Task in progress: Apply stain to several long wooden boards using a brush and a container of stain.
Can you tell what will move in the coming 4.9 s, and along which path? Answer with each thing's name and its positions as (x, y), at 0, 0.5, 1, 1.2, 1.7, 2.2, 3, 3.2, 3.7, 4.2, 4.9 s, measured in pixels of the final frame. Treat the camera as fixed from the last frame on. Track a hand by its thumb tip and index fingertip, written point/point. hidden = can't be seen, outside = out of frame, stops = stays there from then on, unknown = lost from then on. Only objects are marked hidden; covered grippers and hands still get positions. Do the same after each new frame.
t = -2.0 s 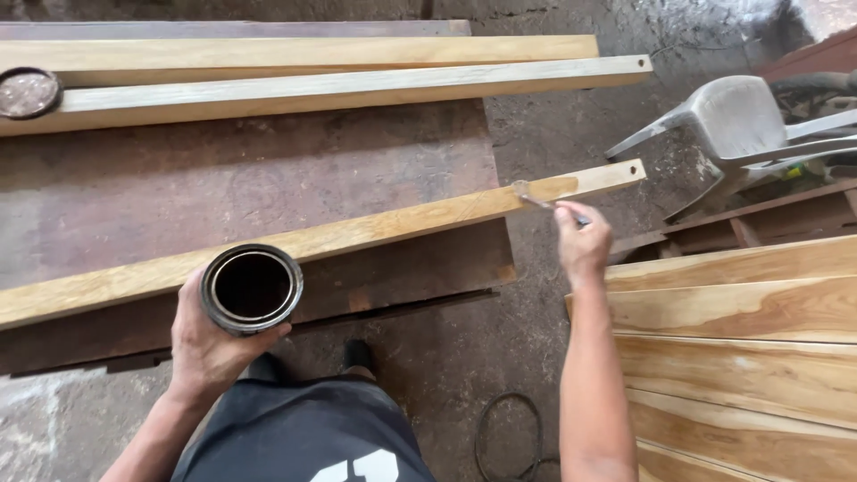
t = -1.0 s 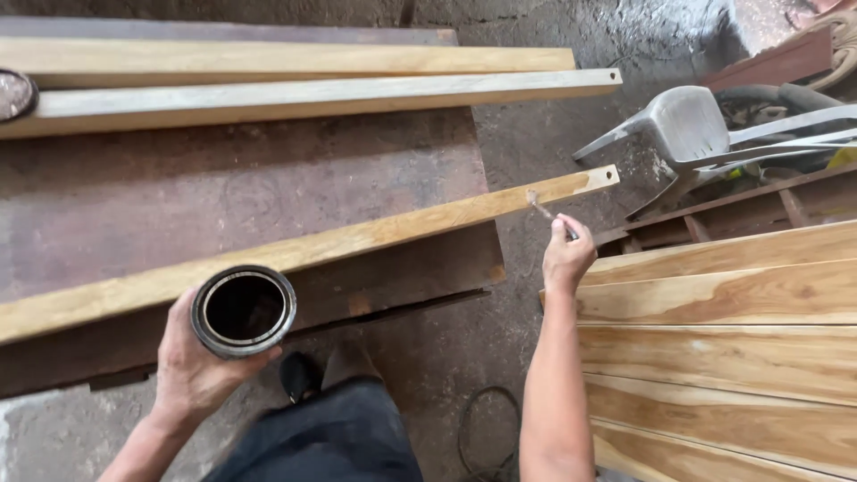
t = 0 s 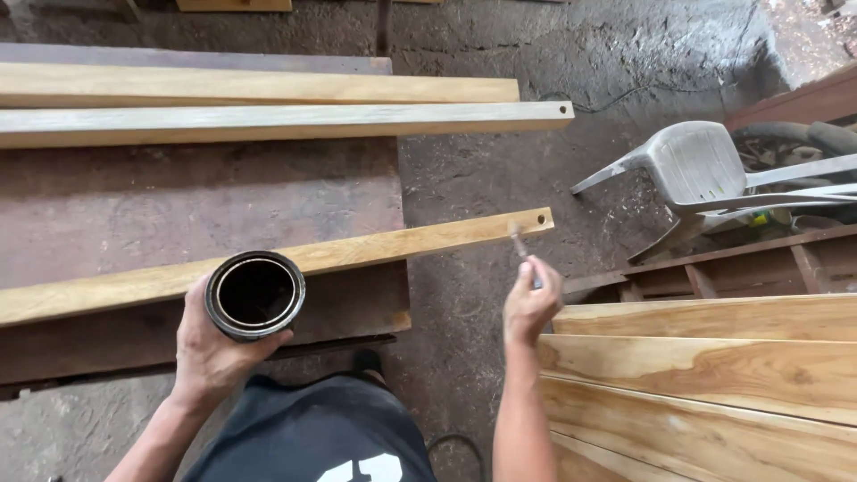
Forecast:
open can of stain: (254, 295) (313, 289) (329, 299) (345, 301) (341, 277) (339, 277) (329, 282) (340, 281) (426, 289) (410, 270) (419, 298)
small paintbrush: (524, 252) (506, 267) (414, 312) (373, 319) (449, 292) (581, 250) (585, 242) (613, 247) (474, 304) (489, 297) (486, 278)
left hand: (284, 333)/(225, 272) (333, 330)/(287, 259) (343, 333)/(303, 268) (349, 334)/(315, 267) (357, 314)/(319, 249) (362, 312)/(319, 254) (355, 318)/(307, 257) (364, 316)/(313, 255) (426, 321)/(405, 257) (425, 313)/(395, 247) (445, 328)/(398, 279)
right hand: (530, 265)/(532, 260) (507, 281)/(508, 276) (427, 318)/(427, 311) (367, 319)/(366, 309) (469, 302)/(464, 294) (588, 258)/(589, 256) (613, 245)/(605, 246) (632, 251)/(626, 250) (486, 309)/(487, 302) (507, 318)/(510, 308) (505, 282)/(500, 278)

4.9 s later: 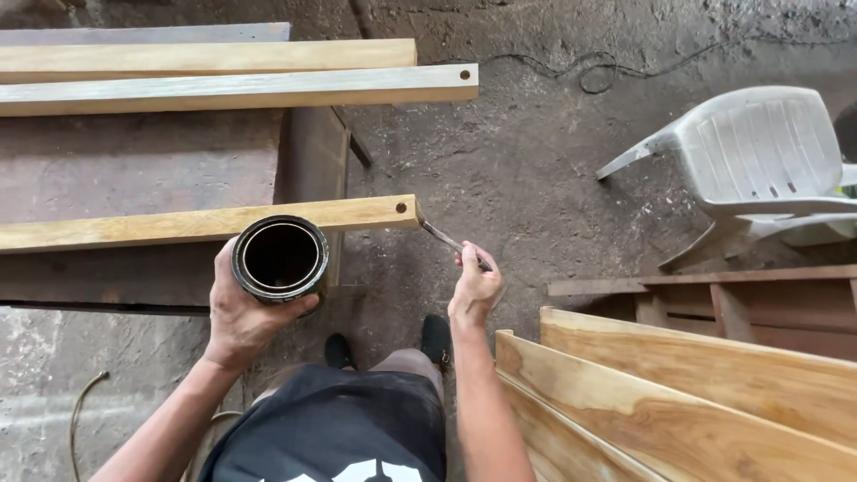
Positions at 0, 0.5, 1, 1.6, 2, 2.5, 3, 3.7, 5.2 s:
open can of stain: (280, 258) (298, 255) (293, 265) (118, 350) outside outside outside outside outside
small paintbrush: (449, 241) (458, 230) (464, 249) (139, 353) outside outside outside outside outside
long wooden board: (201, 226) (201, 226) (201, 226) (201, 226) (75, 197) (74, 213) stops
left hand: (314, 297)/(253, 233) (335, 296)/(274, 236) (328, 301)/(259, 242) (165, 369)/(61, 342) (24, 424)/outside outside outside outside outside
right hand: (471, 249)/(469, 243) (478, 239)/(474, 234) (475, 268)/(482, 256) (189, 326)/(211, 272) (238, 224)/(226, 187) (223, 235)/(211, 186) outside outside outside

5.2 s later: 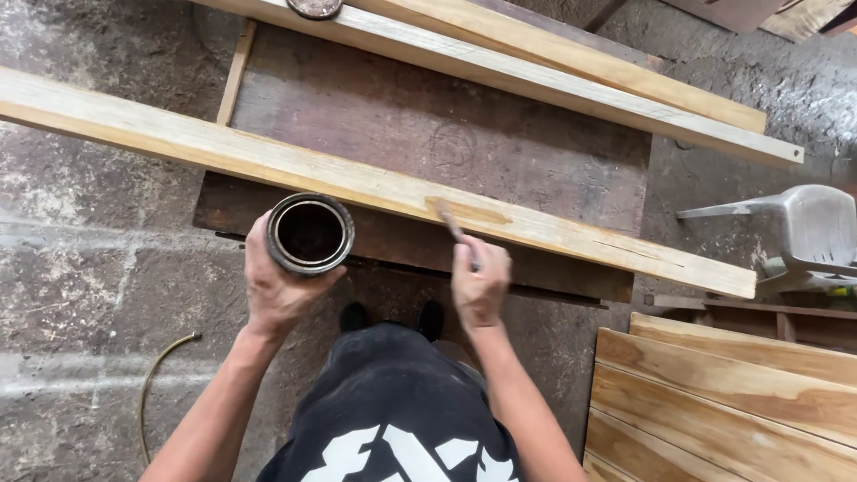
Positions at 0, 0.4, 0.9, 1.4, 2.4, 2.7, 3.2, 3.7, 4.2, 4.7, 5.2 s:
open can of stain: (309, 234) (289, 259) (298, 262) (335, 258) (447, 256) (502, 261) (538, 254) (531, 245) (496, 256) stops
small paintbrush: (457, 232) (450, 225) (483, 249) (498, 228) (603, 266) (542, 286) (598, 286) (652, 282) (673, 276) (693, 265) (693, 278)
left hand: (346, 271)/(277, 211) (324, 291)/(252, 237) (332, 292)/(268, 235) (360, 293)/(307, 232) (457, 289)/(428, 220) (495, 293)/(489, 225) (537, 289)/(534, 222) (539, 286)/(520, 215) (511, 292)/(484, 233) stops
right hand: (472, 247)/(474, 241) (448, 229)/(451, 224) (488, 258)/(491, 252) (504, 240)/(504, 236) (615, 274)/(617, 268) (532, 288)/(538, 281) (615, 297)/(615, 289) (656, 290)/(658, 285) (667, 283)/(666, 279) (689, 271)/(689, 268) (687, 286)/(688, 283)

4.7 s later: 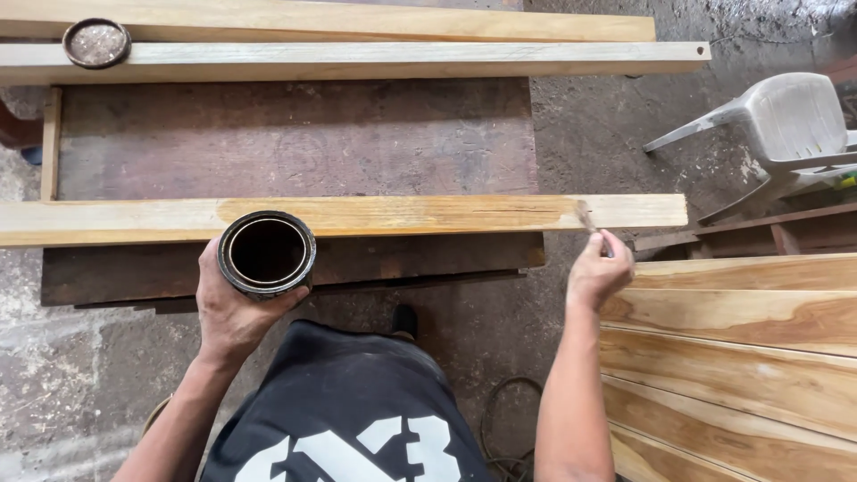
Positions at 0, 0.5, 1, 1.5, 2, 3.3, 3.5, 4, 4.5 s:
open can of stain: (266, 254) (270, 248) (285, 248) (311, 247) (352, 270) (324, 238) (322, 240) (319, 247) (317, 252)
small paintbrush: (593, 228) (595, 243) (636, 232) (555, 219) (393, 282) (646, 227) (608, 226) (666, 210) (678, 207)
left hand: (305, 290)/(238, 231) (309, 284)/(243, 226) (317, 286)/(257, 223) (335, 288)/(281, 215) (358, 300)/(324, 230) (350, 281)/(297, 210) (349, 283)/(295, 212) (348, 288)/(291, 218) (344, 292)/(288, 222)
right hand: (589, 235)/(590, 232) (588, 253)/(591, 249) (633, 240)/(636, 237) (560, 234)/(564, 230) (401, 287)/(405, 281) (646, 235)/(648, 231) (619, 233)/(622, 228) (670, 213)/(671, 209) (679, 215)/(684, 211)

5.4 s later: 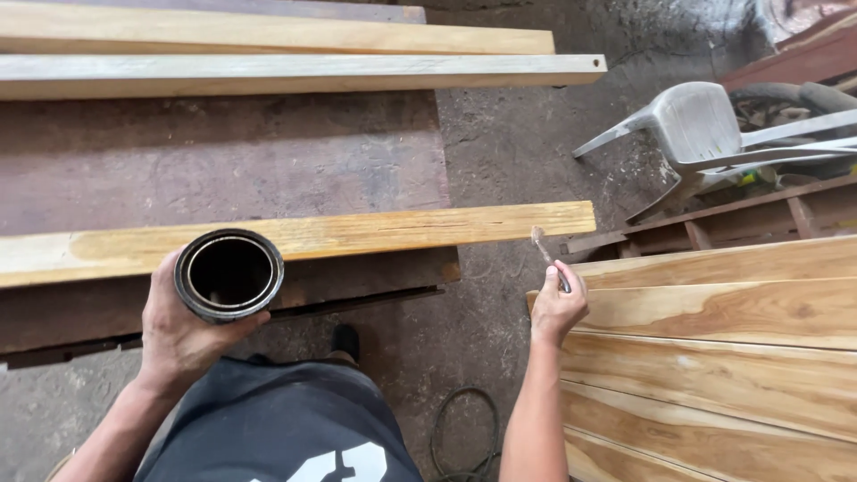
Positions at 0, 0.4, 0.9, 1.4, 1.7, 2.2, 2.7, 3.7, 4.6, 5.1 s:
open can of stain: (229, 274) (218, 276) (155, 295) outside outside outside outside outside outside outside
small paintbrush: (550, 258) (587, 230) (372, 276) outside outside outside outside outside outside outside
left hand: (263, 316)/(196, 246) (255, 315)/(182, 248) (202, 329)/(105, 273) outside outside outside outside outside outside outside
right hand: (560, 265)/(565, 260) (591, 241)/(594, 237) (384, 288)/(389, 276) outside outside outside outside outside outside outside

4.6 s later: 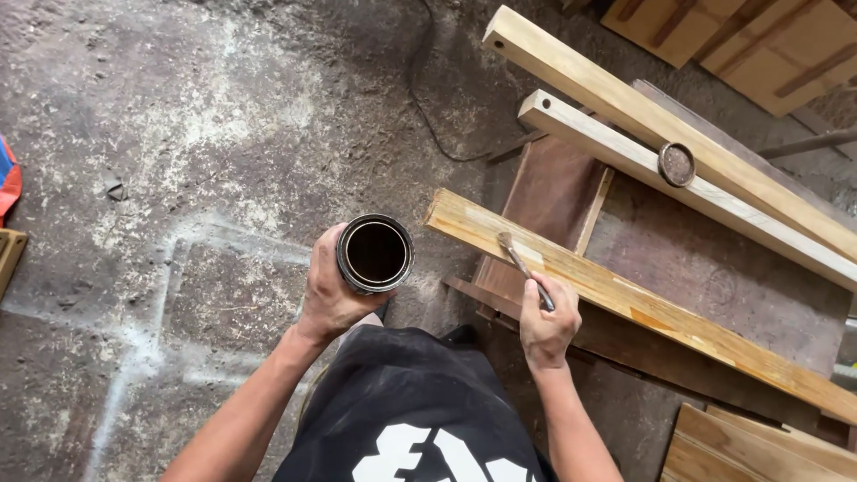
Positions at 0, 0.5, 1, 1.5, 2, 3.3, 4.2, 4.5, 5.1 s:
open can of stain: (375, 253) (384, 265) (389, 262) (466, 285) (495, 276) (437, 226) (590, 307) (644, 335) (741, 335)
small paintbrush: (526, 272) (450, 226) (509, 257) (545, 330) (564, 333) (630, 305) (699, 334) (771, 353) (802, 375)
left hand: (395, 289)/(347, 224) (401, 295)/(356, 235) (402, 300)/(365, 233) (464, 315)/(456, 247) (494, 309)/(488, 236) (448, 276)/(428, 197) (601, 346)/(584, 281) (652, 370)/(635, 313) (738, 369)/(743, 312)
right hand: (523, 278)/(525, 269) (452, 225)/(455, 221) (521, 261)/(525, 256) (551, 337)/(560, 329) (569, 348)/(576, 339) (635, 315)/(637, 311) (708, 343)/(711, 339) (770, 358)/(771, 355) (799, 383)/(802, 379)

